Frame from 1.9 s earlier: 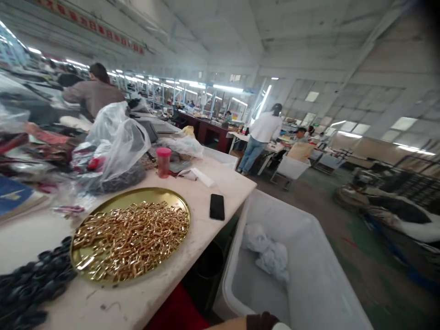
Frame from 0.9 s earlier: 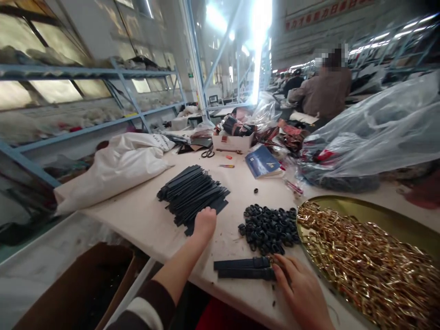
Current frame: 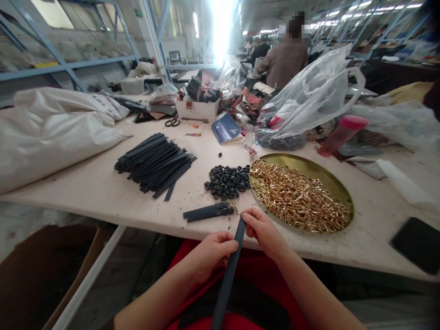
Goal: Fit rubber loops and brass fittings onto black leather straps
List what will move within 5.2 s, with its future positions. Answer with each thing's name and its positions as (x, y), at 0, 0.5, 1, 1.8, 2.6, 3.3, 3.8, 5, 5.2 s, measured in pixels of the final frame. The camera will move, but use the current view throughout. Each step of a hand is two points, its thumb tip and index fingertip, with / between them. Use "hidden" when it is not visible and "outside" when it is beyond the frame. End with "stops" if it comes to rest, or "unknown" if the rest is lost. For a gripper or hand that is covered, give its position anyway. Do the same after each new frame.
black leather strap: (230, 272) (214, 249) (216, 243) (219, 251) (221, 261) (222, 242) (223, 255) (231, 237) (223, 236)
black rubber loop: hidden hidden (236, 192) (244, 212) (245, 219) (251, 224) (241, 257) hidden hidden
left hand: (242, 247)/(236, 248) (225, 225)/(230, 225) (223, 221)/(229, 220) (231, 229)/(237, 231) (235, 238)/(243, 243) (222, 245)/(221, 252) (216, 252)/(217, 258) (240, 233)/(239, 241) (237, 226)/(234, 234)
right hand: (241, 214)/(243, 219) (244, 196)/(243, 196) (238, 194)/(236, 192) (247, 207)/(246, 213) (247, 214)/(236, 221) (252, 222)/(248, 224) (245, 261)/(245, 263) (242, 219)/(242, 232) (267, 204)/(262, 209)

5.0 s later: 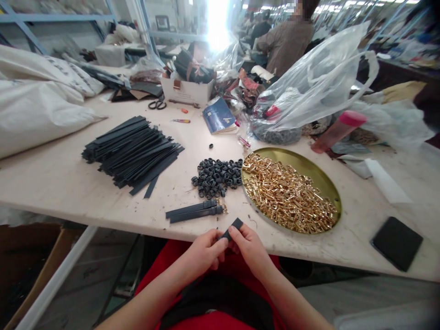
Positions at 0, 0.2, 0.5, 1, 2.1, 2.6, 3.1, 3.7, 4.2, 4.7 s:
black leather strap: (219, 244) (209, 244) (209, 252) (205, 267) (211, 241) (211, 249) (216, 242) (217, 244) (219, 252) (218, 247)
brass buckle: hidden hidden hidden (251, 188) (232, 219) (231, 232) (232, 229) (220, 240) (223, 247) (216, 245)
left hand: (229, 240)/(227, 248) (226, 232)/(223, 241) (222, 235)/(222, 238) (219, 247)/(221, 249) (231, 217)/(227, 224) (234, 227)/(231, 234) (222, 242)/(222, 255) (224, 242)/(220, 249) (226, 252)/(222, 256) (228, 250)/(215, 255)
right hand: (232, 224)/(232, 237) (261, 207)/(254, 210) (258, 192)/(257, 191) (253, 195)/(253, 194) (233, 219)/(236, 225) (231, 232)/(232, 226) (235, 228)/(233, 223) (229, 231)/(228, 237) (233, 251)/(228, 251) (231, 250)/(229, 256)

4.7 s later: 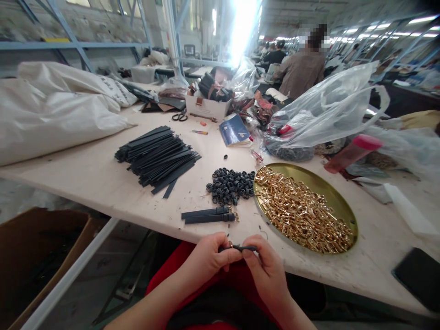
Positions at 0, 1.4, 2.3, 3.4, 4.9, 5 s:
black leather strap: (232, 247) (234, 244) (233, 244) (233, 262) (227, 233) (227, 233)
black rubber loop: hidden hidden (240, 244) (239, 260) (241, 230) (241, 230)
brass buckle: (230, 246) hidden hidden (256, 256) (251, 231) (251, 231)
left hand: (242, 252)/(229, 256) (239, 242)/(240, 251) (238, 247)/(235, 248) (241, 267)/(239, 274) (201, 199)/(206, 202) (210, 205)/(212, 214)
right hand: (245, 252)/(243, 257) (242, 238)/(235, 235) (243, 237)/(244, 244) (244, 252)/(244, 259) (242, 201)/(240, 200) (240, 199)/(238, 199)

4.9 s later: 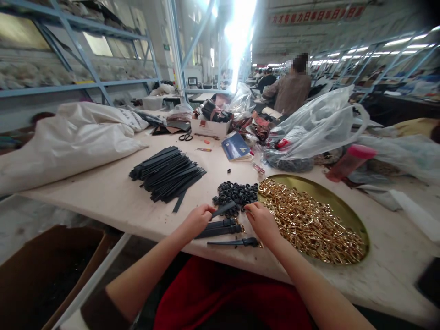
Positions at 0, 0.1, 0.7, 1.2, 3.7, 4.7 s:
black leather strap: (220, 211) (224, 215) (231, 236) (241, 240) (251, 235) (245, 259)
black rubber loop: hidden (243, 207) (251, 218) (251, 236) hidden hidden
brass buckle: hidden hidden hidden hidden (258, 234) (243, 260)
left hand: (210, 210)/(214, 214) (218, 216)/(220, 225) (230, 239)/(235, 239) (239, 241)/(237, 252) (259, 245)/(257, 250) (250, 260)/(247, 270)
right hand: (249, 212)/(246, 211) (246, 210)/(244, 211) (249, 220)/(251, 220) (253, 232)/(253, 230) (263, 234)/(254, 230) (253, 255)/(251, 256)

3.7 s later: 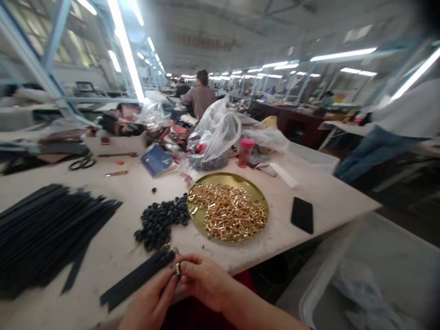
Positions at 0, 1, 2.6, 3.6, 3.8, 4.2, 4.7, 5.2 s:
black leather strap: (172, 273) (171, 310) (156, 278) (168, 286) (170, 288) (173, 308) (174, 324) outside
black rubber loop: hidden hidden hidden hidden hidden (178, 305) (180, 318) outside
brass buckle: (178, 269) (168, 314) hidden hidden (176, 271) hidden hidden hidden
left hand: (182, 280)/(184, 285) (175, 308)/(176, 322) (160, 275)/(161, 287) unknown
right hand: (180, 268)/(177, 262) (176, 300)/(178, 299) (167, 259)/(173, 261) unknown

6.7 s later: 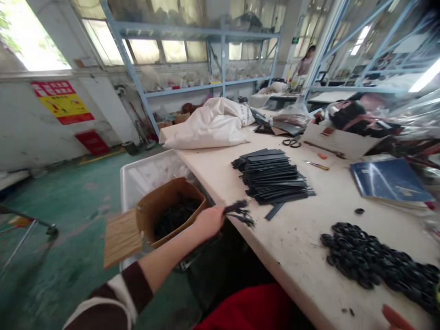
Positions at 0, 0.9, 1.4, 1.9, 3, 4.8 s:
black leather strap: (275, 210) (277, 203) (362, 306) (327, 316) outside (376, 312)
black rubber loop: hidden hidden hidden (378, 288) outside hidden
left hand: (224, 218)/(226, 215) (275, 211)/(271, 208) (330, 326)/(322, 320) (373, 317)/(361, 301) outside (374, 311)/(371, 320)

